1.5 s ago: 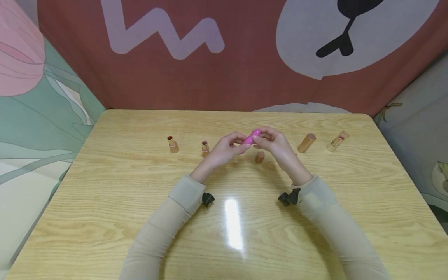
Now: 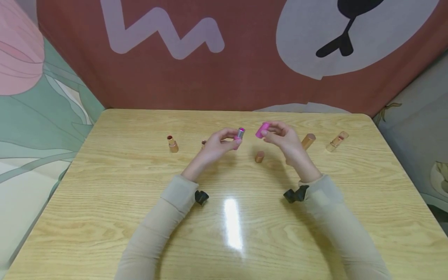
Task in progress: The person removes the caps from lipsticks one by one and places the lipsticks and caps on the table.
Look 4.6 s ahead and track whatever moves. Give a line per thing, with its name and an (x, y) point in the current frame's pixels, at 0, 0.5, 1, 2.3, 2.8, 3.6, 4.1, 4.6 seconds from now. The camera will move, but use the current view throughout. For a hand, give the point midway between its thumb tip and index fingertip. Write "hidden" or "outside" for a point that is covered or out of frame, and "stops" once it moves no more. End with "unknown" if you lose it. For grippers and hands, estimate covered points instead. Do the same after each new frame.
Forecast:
pink lipstick body: (239, 137) (230, 133) (215, 129) (186, 127) (170, 128) (153, 134) (154, 137) (157, 139)
pink lipstick cap: (262, 130) (269, 129) (280, 127) (302, 136) (315, 140) (323, 147) (324, 150) (321, 154)
left hand: (243, 137) (233, 131) (218, 126) (189, 123) (174, 124) (156, 131) (157, 134) (158, 137)
right hand: (266, 128) (271, 126) (282, 125) (303, 133) (317, 137) (326, 147) (325, 150) (324, 152)

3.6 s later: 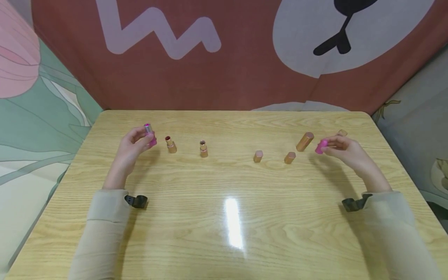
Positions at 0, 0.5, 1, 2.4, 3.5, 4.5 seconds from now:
pink lipstick body: (150, 135) (152, 138) (154, 140) (157, 144) stops
left hand: (153, 132) (154, 135) (156, 137) (160, 142) stops
right hand: (324, 146) (324, 149) (323, 151) (322, 153) (321, 140) (310, 136)

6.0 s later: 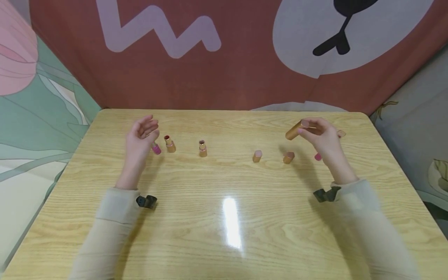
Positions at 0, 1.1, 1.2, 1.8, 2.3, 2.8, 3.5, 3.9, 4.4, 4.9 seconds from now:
gold lipstick body: (291, 134) (259, 138) (256, 139) (244, 146) (239, 151) stops
gold lipstick cap: (300, 127) (267, 129) (265, 129) (252, 135) (246, 139) stops
left hand: (158, 123) (210, 133) (215, 135) (237, 147) (242, 151) (245, 152) (244, 150) stops
right hand: (301, 125) (270, 126) (268, 127) (255, 133) (248, 138) stops

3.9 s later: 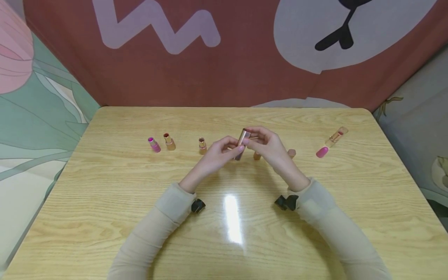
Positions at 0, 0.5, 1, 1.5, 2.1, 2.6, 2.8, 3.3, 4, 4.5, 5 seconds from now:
gold lipstick body: (239, 152) (239, 152) (238, 152) (238, 153) (239, 153) (240, 151) (240, 151) (236, 146) (220, 133) (202, 129) (187, 126)
gold lipstick cap: (244, 137) (244, 137) (244, 137) (245, 137) (249, 136) (253, 132) (254, 131) (257, 130) (271, 123) (283, 124) (291, 126)
left hand: (244, 147) (245, 147) (244, 147) (245, 147) (245, 149) (244, 150) (244, 151) (240, 147) (223, 134) (205, 129) (190, 127)
right hand: (246, 134) (247, 134) (248, 134) (250, 134) (253, 133) (257, 130) (259, 129) (260, 127) (274, 120) (285, 121) (293, 124)

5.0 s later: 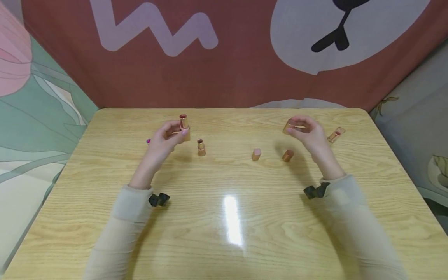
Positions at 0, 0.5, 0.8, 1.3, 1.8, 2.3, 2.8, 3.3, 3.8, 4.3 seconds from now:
gold lipstick body: (185, 128) (167, 126) (158, 126) (144, 124) (127, 126) (125, 132) (131, 140) (134, 144) stops
gold lipstick cap: (288, 127) (295, 133) (296, 135) (295, 141) (296, 143) stops
left hand: (188, 128) (171, 125) (161, 125) (147, 124) (130, 125) (128, 130) (132, 138) (136, 142) stops
right hand: (290, 124) (296, 131) (298, 134) (297, 138) (297, 141) (298, 141) (298, 143) (298, 143) (304, 138) (323, 127)

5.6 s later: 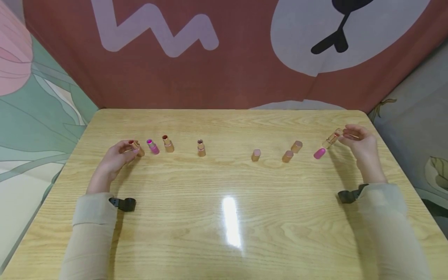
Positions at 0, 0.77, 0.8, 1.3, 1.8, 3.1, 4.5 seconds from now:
metallic lipstick with clear cap: (333, 138) (332, 139) (332, 139) (332, 137) (325, 129) (277, 137) (244, 151)
left hand: (138, 146) (136, 142) (136, 142) (130, 131) (129, 124) (201, 142) (238, 155)
right hand: (345, 132) (338, 134) (337, 134) (341, 130) (337, 123) (286, 129) (252, 142)

